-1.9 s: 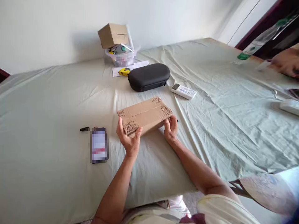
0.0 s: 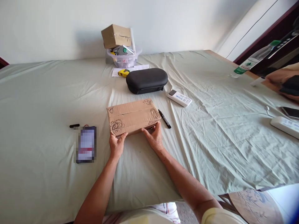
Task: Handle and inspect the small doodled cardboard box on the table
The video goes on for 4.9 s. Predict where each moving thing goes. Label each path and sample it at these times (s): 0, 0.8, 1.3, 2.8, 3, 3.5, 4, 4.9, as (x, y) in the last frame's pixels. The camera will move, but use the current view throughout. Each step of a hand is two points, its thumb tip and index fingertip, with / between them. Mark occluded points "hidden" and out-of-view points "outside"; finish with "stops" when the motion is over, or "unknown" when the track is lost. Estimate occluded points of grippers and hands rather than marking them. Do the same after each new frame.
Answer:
left hand: (127, 131)/(114, 121) (127, 132)/(116, 124) (127, 131)/(112, 122) (134, 140)/(134, 130) (133, 138)/(133, 129) (133, 137)/(126, 126) (139, 141)/(130, 128) (127, 137)/(129, 128)
right hand: (141, 129)/(150, 120) (142, 129)/(151, 121) (142, 127)/(152, 116) (138, 137)/(135, 127) (138, 135)/(135, 127) (151, 129)/(152, 124) (139, 143)/(133, 136) (152, 126)/(153, 126)

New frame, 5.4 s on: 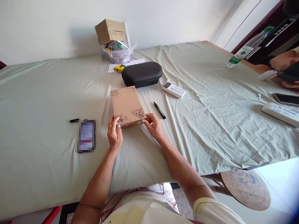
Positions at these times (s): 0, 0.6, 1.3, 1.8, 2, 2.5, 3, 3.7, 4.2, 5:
left hand: (118, 125)/(119, 117) (113, 124)/(112, 117) (122, 125)/(122, 121) (123, 124)/(118, 118) (122, 125)/(119, 119) (118, 123)/(117, 118) (114, 122)/(108, 118) (130, 129)/(114, 114) (132, 127)/(114, 113) (123, 124)/(113, 110)
right hand: (142, 119)/(144, 117) (139, 121)/(142, 119) (147, 119)/(146, 113) (137, 124)/(139, 121) (136, 126)/(141, 126) (139, 122)/(140, 123) (133, 132)/(127, 129) (133, 130)/(129, 129) (134, 129)/(128, 128) (157, 110)/(156, 108)

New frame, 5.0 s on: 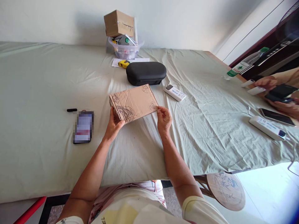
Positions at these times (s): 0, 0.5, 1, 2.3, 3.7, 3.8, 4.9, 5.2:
doodled cardboard box: (134, 104) (134, 105) (132, 104) (134, 104) (131, 103) (130, 104) (126, 107) (130, 106)
left hand: (124, 119)/(115, 104) (126, 120)/(114, 106) (120, 122)/(113, 110) (113, 116)/(110, 114) (125, 119)/(110, 114) (129, 120)/(109, 114) (119, 116)/(109, 107) (122, 122)/(120, 110)
right hand: (158, 109)/(157, 108) (155, 111)/(155, 108) (149, 118)/(148, 117) (157, 113)/(159, 109) (140, 116)/(154, 106) (135, 118)/(154, 106) (142, 119)/(142, 119) (129, 131)/(125, 124)

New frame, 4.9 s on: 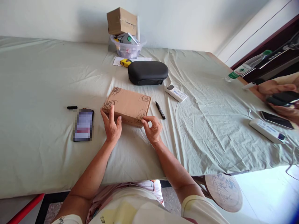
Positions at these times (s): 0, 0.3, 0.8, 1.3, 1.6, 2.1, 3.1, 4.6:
doodled cardboard box: (127, 106) (132, 105) (133, 104) (128, 104) (129, 104) (133, 106) (122, 105) (129, 103)
left hand: (120, 115)/(110, 105) (123, 121)/(121, 109) (128, 122)/(125, 110) (117, 117)/(113, 107) (128, 124)/(120, 108) (123, 121)/(124, 113) (134, 126)/(125, 112) (129, 122)/(126, 113)
right hand: (143, 119)/(143, 119) (130, 130)/(125, 122) (149, 115)/(146, 109) (141, 121)/(138, 116) (132, 128)/(128, 119) (146, 116)/(144, 107) (136, 124)/(132, 117) (131, 130)/(128, 118)

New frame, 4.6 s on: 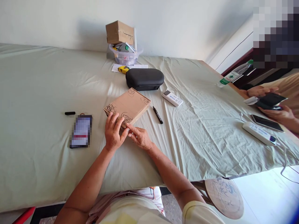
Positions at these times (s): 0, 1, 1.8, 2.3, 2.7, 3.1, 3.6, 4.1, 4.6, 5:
left hand: (127, 127)/(124, 117) (110, 122)/(114, 116) (130, 130)/(128, 121) (113, 125)/(119, 119) (124, 126)/(121, 117) (126, 128)/(127, 119) (116, 124)/(122, 118) (112, 121)/(115, 114) (116, 120)/(112, 117) (114, 124)/(111, 119)
right hand: (129, 134)/(126, 122) (146, 120)/(144, 116) (144, 121)/(142, 113) (141, 124)/(141, 126) (129, 134)/(129, 133) (129, 136)/(125, 125) (149, 117)/(152, 108) (147, 117)/(148, 118) (143, 122)/(144, 122) (143, 122)/(144, 122)

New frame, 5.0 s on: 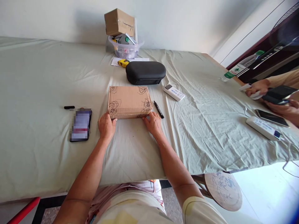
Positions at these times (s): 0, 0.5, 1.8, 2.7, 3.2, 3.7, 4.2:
doodled cardboard box: (130, 102) (132, 101) (133, 108) (129, 104) (127, 105) (127, 103) (126, 103)
left hand: (114, 119)/(112, 114) (115, 114)/(111, 109) (130, 121)/(112, 114) (111, 115)/(109, 105) (121, 116)/(111, 107) (119, 115)/(110, 106) (118, 115)/(108, 105)
right hand: (144, 117)/(145, 117) (148, 112)/(150, 111) (137, 119)/(150, 111) (144, 115)/(150, 104) (145, 112)/(150, 105) (154, 110)/(152, 104) (155, 112)/(154, 109)

